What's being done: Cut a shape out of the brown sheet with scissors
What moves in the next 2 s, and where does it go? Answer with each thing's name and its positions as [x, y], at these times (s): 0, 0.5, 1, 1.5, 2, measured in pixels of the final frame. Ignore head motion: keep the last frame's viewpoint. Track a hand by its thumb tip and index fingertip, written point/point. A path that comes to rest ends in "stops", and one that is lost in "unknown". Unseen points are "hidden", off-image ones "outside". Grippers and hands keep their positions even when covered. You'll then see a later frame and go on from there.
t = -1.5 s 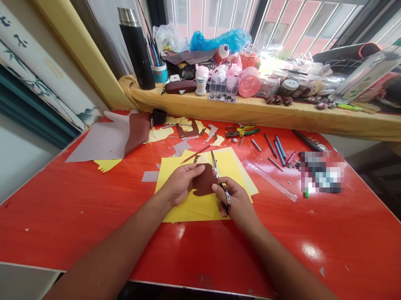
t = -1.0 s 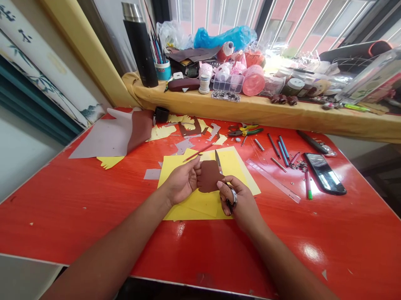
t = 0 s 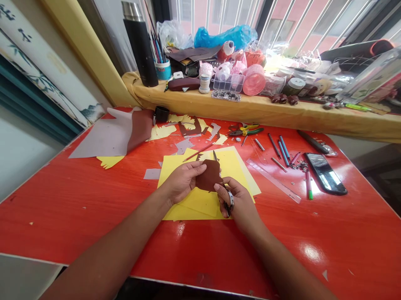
brown paper cutout: [209, 176] [195, 172] [183, 174] [180, 175] [180, 175]
metal scissors: [223, 184] [218, 180] [204, 187] [201, 189] [201, 190]
left hand: [210, 165]/[212, 167] [204, 159]/[200, 166] [195, 165]/[189, 172] [192, 166]/[187, 173] [191, 167]/[186, 173]
right hand: [212, 184]/[219, 189] [213, 185]/[210, 186] [200, 206]/[198, 195] [199, 211]/[197, 199] [198, 212]/[196, 201]

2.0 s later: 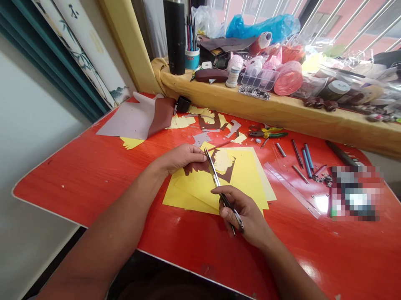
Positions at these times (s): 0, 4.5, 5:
black smartphone: [355, 193] [359, 202] [360, 201]
left hand: [209, 160]/[203, 166] [361, 205]/[358, 184] [361, 224]/[351, 192]

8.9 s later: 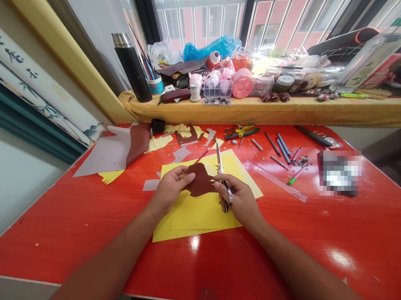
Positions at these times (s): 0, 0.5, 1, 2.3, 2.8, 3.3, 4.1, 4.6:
brown paper cutout: [199, 179] [200, 181] [197, 178] [202, 179] [199, 179] [195, 175] [201, 183] [200, 191]
metal scissors: [221, 176] [220, 177] [220, 177] [223, 177] [220, 177] [220, 177] [218, 179] [214, 183]
left hand: [198, 173]/[193, 173] [198, 172]/[194, 178] [194, 169]/[192, 174] [202, 179]/[201, 177] [198, 174]/[196, 179] [194, 171]/[191, 175] [203, 183]/[203, 177] [207, 190]/[205, 196]
right hand: [213, 182]/[212, 181] [213, 182]/[215, 187] [213, 180]/[215, 185] [215, 179]/[218, 185] [214, 180]/[216, 186] [213, 181]/[214, 186] [211, 184]/[214, 191] [206, 194]/[206, 198]

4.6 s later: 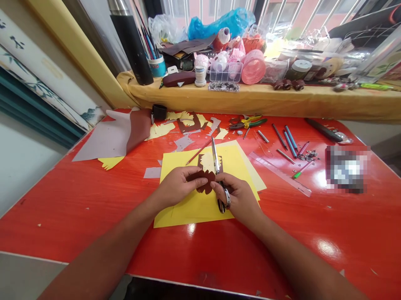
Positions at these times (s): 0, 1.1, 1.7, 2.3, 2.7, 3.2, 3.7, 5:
brown paper cutout: [204, 181] [179, 159] [180, 161] [180, 162] [181, 163] [182, 163] [183, 163] [202, 176]
metal scissors: [217, 173] [203, 178] [200, 181] [199, 181] [199, 181] [199, 181] [200, 182] [215, 174]
left hand: [211, 180]/[209, 186] [188, 150]/[182, 161] [187, 149]/[183, 162] [187, 150]/[184, 161] [188, 150]/[184, 163] [189, 151]/[184, 162] [189, 152]/[186, 160] [214, 168]/[205, 177]
right hand: [209, 184]/[209, 188] [195, 201]/[197, 191] [193, 204]/[194, 194] [192, 207]/[193, 196] [192, 206]/[193, 196] [192, 205]/[194, 196] [191, 203]/[195, 196] [205, 181]/[211, 187]

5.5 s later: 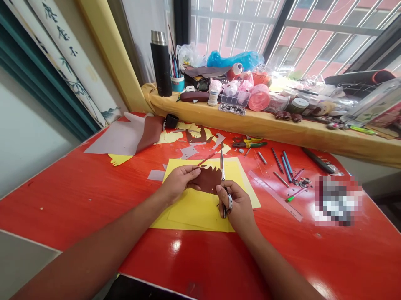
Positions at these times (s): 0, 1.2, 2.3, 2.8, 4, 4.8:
left hand: [206, 170]/[206, 172] [202, 169]/[198, 169] [206, 170]/[200, 174] [208, 178]/[206, 177] [204, 169]/[198, 180] [204, 168]/[195, 181]

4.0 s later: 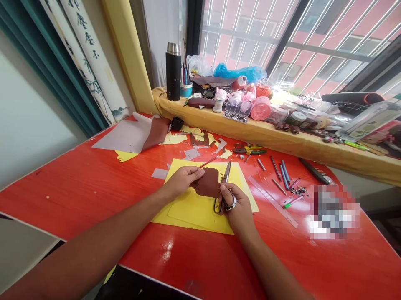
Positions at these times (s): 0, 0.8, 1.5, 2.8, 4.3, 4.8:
brown paper cutout: [207, 182] [206, 183] [206, 183] [199, 176] [186, 171] [186, 171]
metal scissors: [224, 185] [224, 186] [223, 187] [220, 186] [203, 191] [203, 191]
left hand: [209, 169]/[202, 180] [209, 168]/[199, 181] [207, 168]/[203, 179] [205, 168]/[202, 168] [197, 164]/[193, 170] [198, 164]/[192, 170]
right hand: [220, 184]/[218, 189] [219, 185]/[217, 190] [219, 185]/[217, 190] [212, 188]/[210, 190] [198, 209]/[197, 193] [196, 209]/[197, 195]

